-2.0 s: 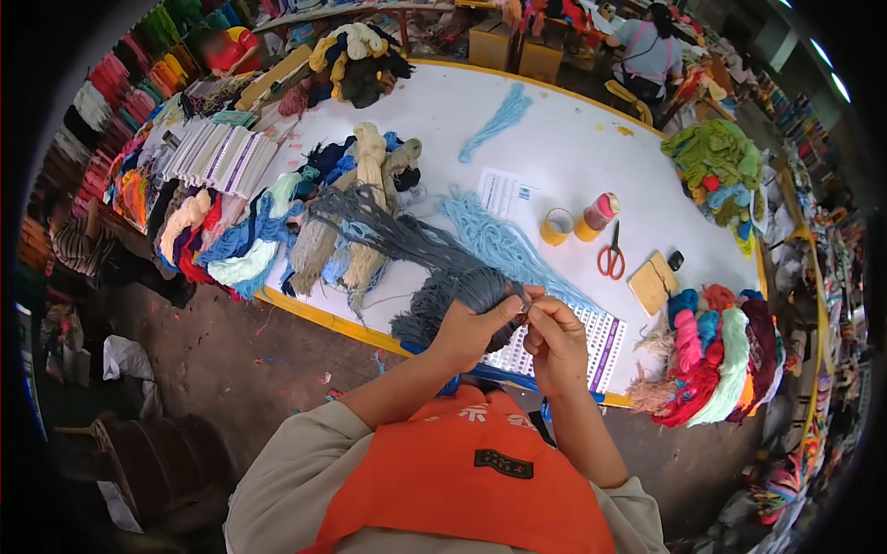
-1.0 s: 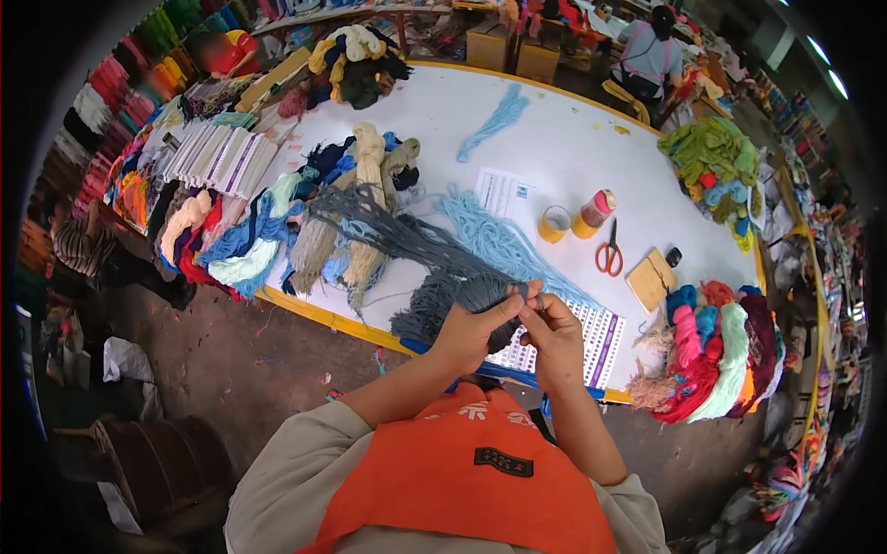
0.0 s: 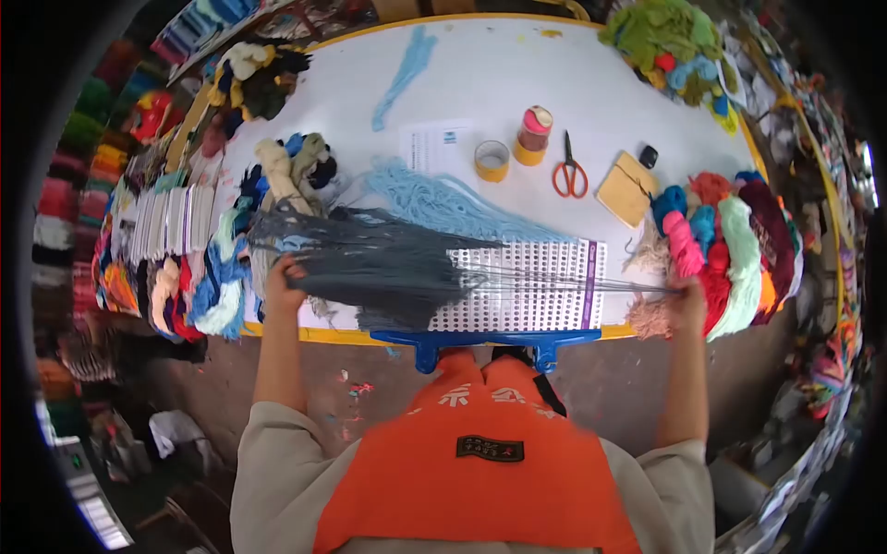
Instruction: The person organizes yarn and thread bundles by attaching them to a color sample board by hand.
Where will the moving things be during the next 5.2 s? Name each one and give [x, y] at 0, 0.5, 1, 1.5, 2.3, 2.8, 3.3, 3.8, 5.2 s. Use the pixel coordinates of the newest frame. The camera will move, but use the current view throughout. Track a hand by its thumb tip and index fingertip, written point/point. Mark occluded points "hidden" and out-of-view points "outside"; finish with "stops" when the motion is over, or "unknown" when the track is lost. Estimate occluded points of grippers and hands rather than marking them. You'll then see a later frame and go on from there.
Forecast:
dark gray yarn bundle: [385, 277] [423, 260] [441, 248] [444, 244] [447, 242] [395, 241] [405, 266] [393, 303] [402, 296]
dark gray yarn strands: [582, 284] [613, 262] [597, 259] [601, 260] [598, 258] hidden hidden hidden hidden
left hand: [287, 255]/[286, 258] [479, 242]/[484, 244] [514, 246]/[512, 248] [503, 241]/[502, 248] [511, 244]/[507, 246] [365, 198]/[369, 207] [436, 254]/[466, 246] [450, 294]/[465, 288] [423, 276]/[434, 286]
right hand: [694, 278]/[690, 281] [563, 240]/[562, 240] [526, 241]/[526, 237] [526, 240]/[524, 231] [525, 241]/[523, 233] [521, 238]/[524, 234] [461, 272]/[460, 263] [477, 303]/[472, 301] [516, 299]/[512, 301]

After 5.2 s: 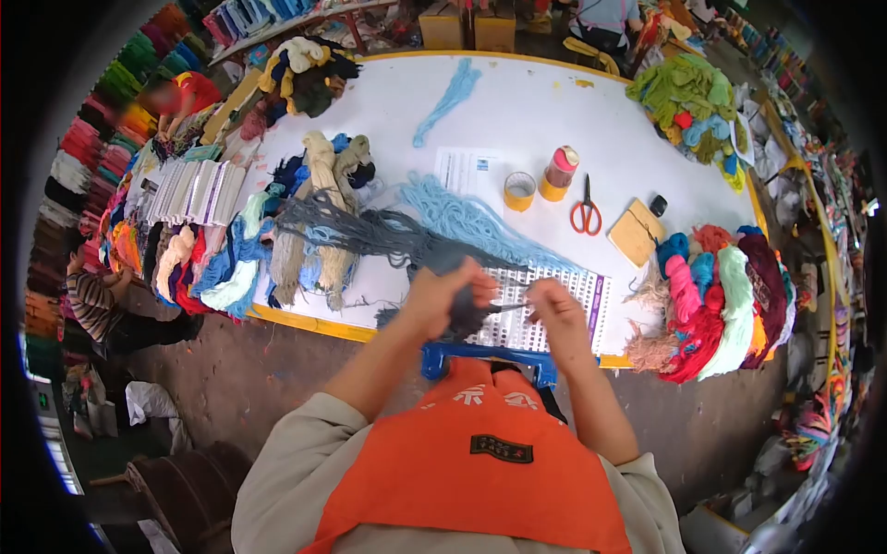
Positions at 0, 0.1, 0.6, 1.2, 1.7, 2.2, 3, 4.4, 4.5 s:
dark gray yarn bundle: [446, 277] [444, 286] [429, 260] [468, 264] [482, 250] [485, 256] [475, 228] [451, 277] [451, 275]
dark gray yarn strands: [510, 306] [556, 282] [633, 285] [614, 306] [618, 302] [617, 302] hidden hidden hidden
left hand: [469, 262]/[475, 273] [417, 245]/[416, 257] [447, 239]/[452, 239] [536, 274]/[533, 279] [532, 257]/[532, 266] [552, 271]/[549, 276] [503, 220]/[513, 227] [495, 268]/[515, 266] [489, 264]/[512, 262]
right hand: [544, 292]/[540, 295] [614, 279]/[610, 282] [668, 285]/[666, 283] [552, 266]/[552, 264] [554, 266]/[552, 258] [553, 271]/[550, 260] [539, 263]/[547, 249] [526, 280]/[522, 281] [530, 274]/[525, 277]

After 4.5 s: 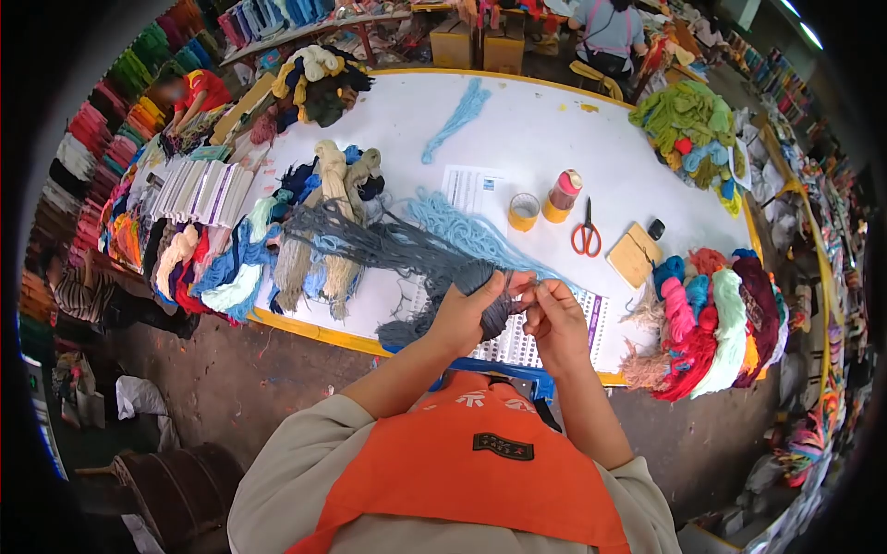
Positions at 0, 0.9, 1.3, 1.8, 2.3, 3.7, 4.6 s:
dark gray yarn bundle: [466, 288] [468, 277] [426, 297] [467, 279] [473, 277] [453, 293] [446, 262]
dark gray yarn strands: hidden [521, 303] [610, 333] [624, 316] [619, 315] [566, 293] hidden
left hand: [503, 279]/[523, 278] [502, 260]/[509, 271] [321, 244]/[323, 243] [540, 281]/[540, 289] [549, 288]/[541, 294] [550, 301]/[543, 305] [482, 248]/[498, 250]
right hand: [540, 290]/[534, 293] [547, 296]/[542, 299] [720, 334]/[716, 335] [567, 286]/[567, 286] [562, 286]/[561, 285] [557, 294]/[556, 283] [534, 277]/[535, 267]

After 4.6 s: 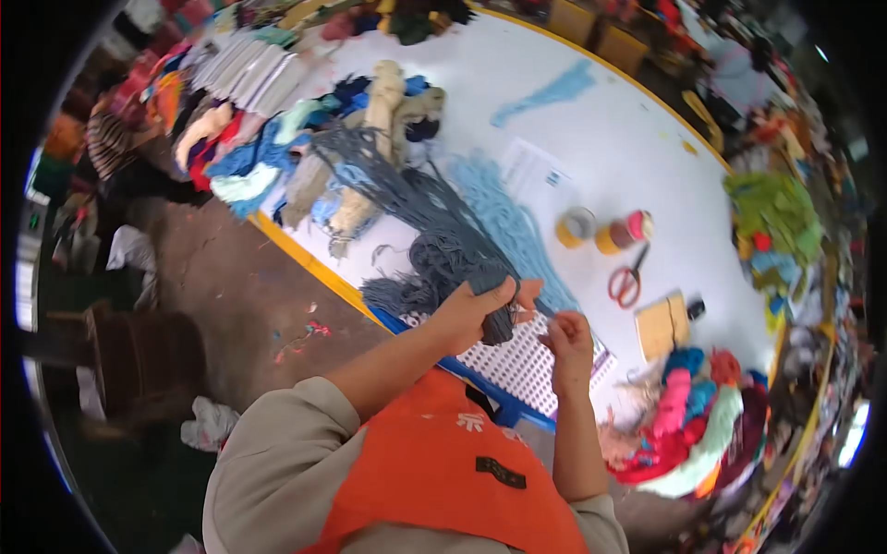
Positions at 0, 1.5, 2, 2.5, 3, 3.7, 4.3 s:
dark gray yarn bundle: [457, 277] [419, 362] [392, 340] [387, 305] [419, 280] [493, 290] [511, 293]
dark gray yarn strands: hidden hidden hidden [574, 381] [594, 388] [615, 394] [622, 394]
left hand: [508, 282]/[527, 289] [460, 363]/[503, 380] [472, 383]/[478, 372] [347, 219]/[357, 221] [481, 271]/[495, 270] [570, 330]/[551, 335] [566, 316]/[559, 323]
right hand: [553, 327]/[560, 314] [503, 400]/[497, 391] [481, 387]/[483, 371] [643, 412]/[642, 401] [653, 398]/[662, 388] [580, 335]/[582, 331] [582, 333]/[583, 326]

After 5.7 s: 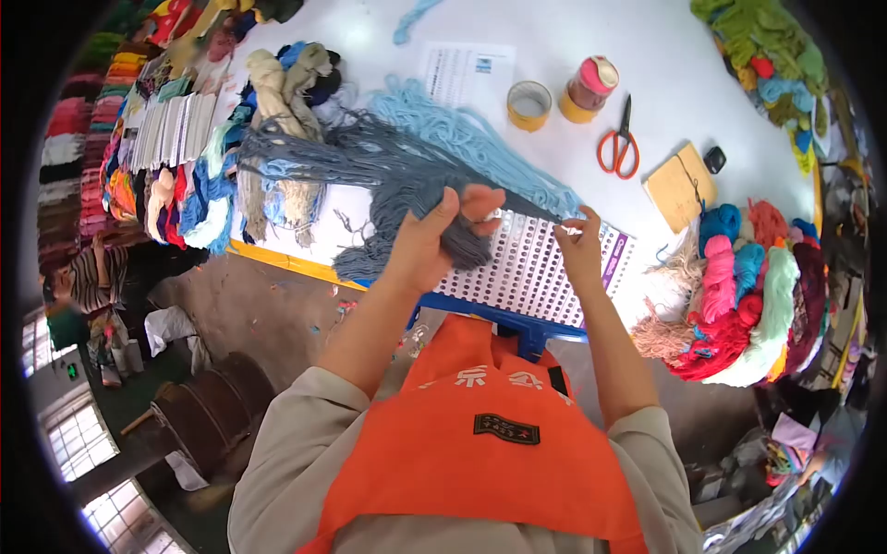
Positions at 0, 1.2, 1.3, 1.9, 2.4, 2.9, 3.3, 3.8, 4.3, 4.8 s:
dark gray yarn bundle: [423, 215] [300, 347] [300, 342] [273, 347] [277, 349] [269, 347] [291, 352] [312, 348] [288, 355] [267, 350]
left hand: [446, 190]/[481, 190] [337, 361]/[389, 335] [340, 372]/[373, 340] [283, 365]/[303, 345] [302, 364]/[319, 343] [290, 356]/[322, 343] [318, 360]/[368, 350] [320, 352]/[393, 342] [290, 356]/[356, 338] [296, 384]/[306, 367]
right hand: [560, 231]/[574, 214] [373, 361]/[376, 345] [370, 355]/[372, 335] [319, 351]/[316, 340] [323, 360]/[322, 353] [336, 363]/[334, 354] [367, 378]/[365, 369] [383, 369]/[380, 348] [350, 369]/[351, 349] [328, 355]/[331, 322]

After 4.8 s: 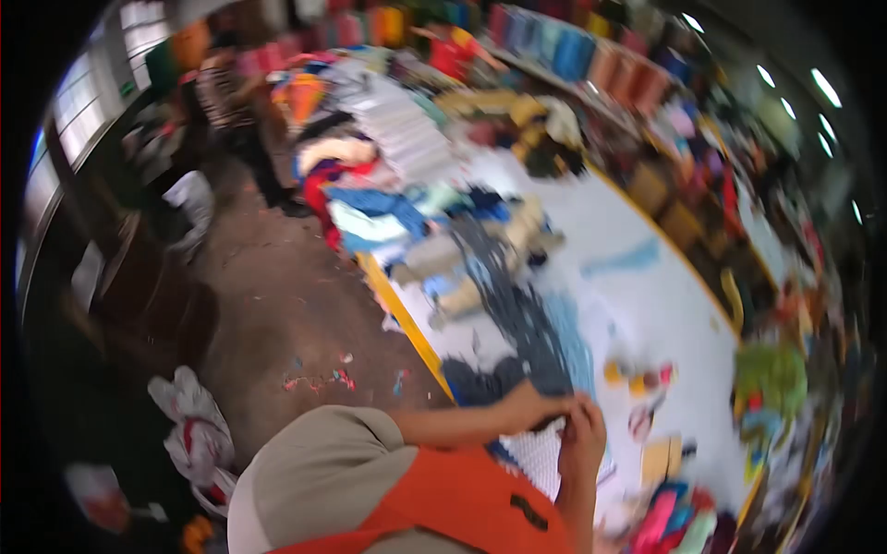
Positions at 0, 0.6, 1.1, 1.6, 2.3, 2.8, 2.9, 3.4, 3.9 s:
dark gray yarn bundle: [516, 378] [554, 386] [573, 411] [569, 442] [560, 446] stops
dark gray yarn strands: hidden hidden [658, 470] outside hidden hidden hidden hidden outside
left hand: [578, 406]/[576, 403] [598, 409]/[608, 404] [566, 355]/[567, 362] [581, 379]/[580, 389] [569, 390]/[568, 399] [561, 392]/[559, 400] stops
right hand: [577, 406]/[577, 395] [597, 425]/[592, 426] [725, 492]/[719, 492] unknown

